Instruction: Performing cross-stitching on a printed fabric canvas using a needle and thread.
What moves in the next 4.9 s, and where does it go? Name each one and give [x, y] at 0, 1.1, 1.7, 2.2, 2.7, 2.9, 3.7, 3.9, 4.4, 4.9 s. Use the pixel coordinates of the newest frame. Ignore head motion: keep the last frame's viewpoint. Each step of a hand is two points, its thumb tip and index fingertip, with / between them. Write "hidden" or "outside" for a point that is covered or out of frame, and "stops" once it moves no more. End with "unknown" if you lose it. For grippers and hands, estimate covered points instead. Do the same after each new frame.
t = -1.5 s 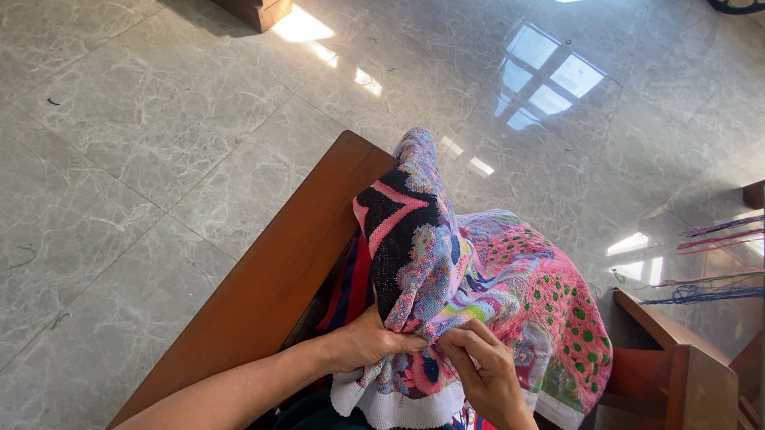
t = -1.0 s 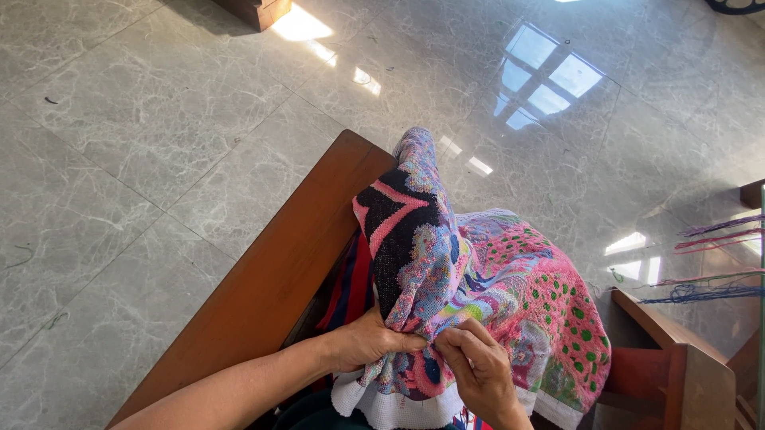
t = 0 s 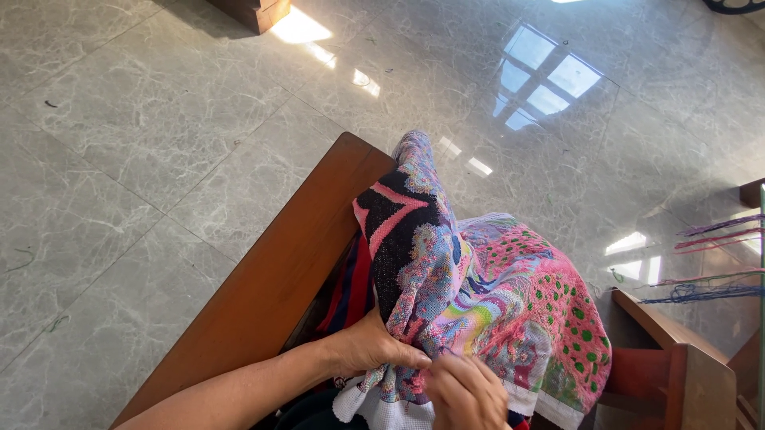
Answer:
left hand: [429, 365]/[435, 306] [422, 362]/[436, 325] [430, 352]/[436, 308] [433, 350]/[431, 305] [429, 348]/[436, 307] [428, 347]/[432, 306] [428, 347]/[437, 309] [430, 347]/[439, 308] [424, 349]/[432, 313] [426, 351]/[429, 309]
right hand: [437, 382]/[433, 378] [430, 350]/[437, 337] [443, 358]/[445, 344] [440, 353]/[440, 344] [440, 350]/[437, 343] [441, 348]/[436, 345] [443, 350]/[436, 344] [441, 352]/[435, 345] [439, 348]/[433, 348] [434, 348]/[431, 351]

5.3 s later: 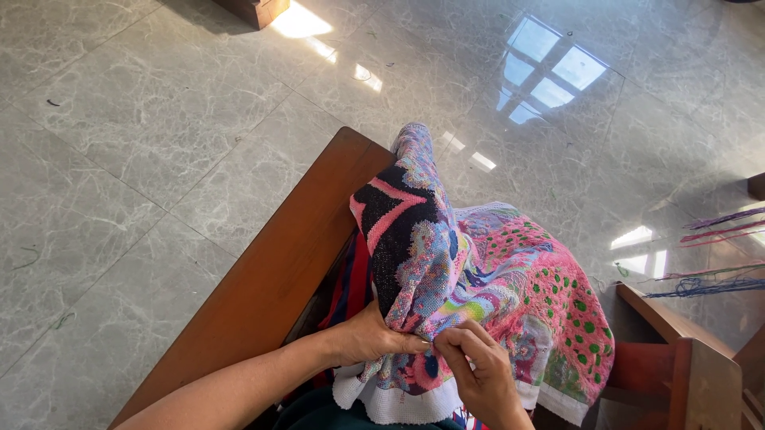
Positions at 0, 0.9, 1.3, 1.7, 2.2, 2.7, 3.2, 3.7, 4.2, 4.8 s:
left hand: [431, 345]/[441, 307] [422, 365]/[439, 318] [419, 363]/[441, 321] [421, 361]/[435, 319] [422, 363]/[433, 334] [421, 363]/[426, 321] [419, 363]/[428, 320] [414, 355]/[402, 339] [423, 358]/[429, 326] [423, 359]/[429, 319]
right hand: [442, 342]/[439, 347] [456, 385]/[452, 376] unknown

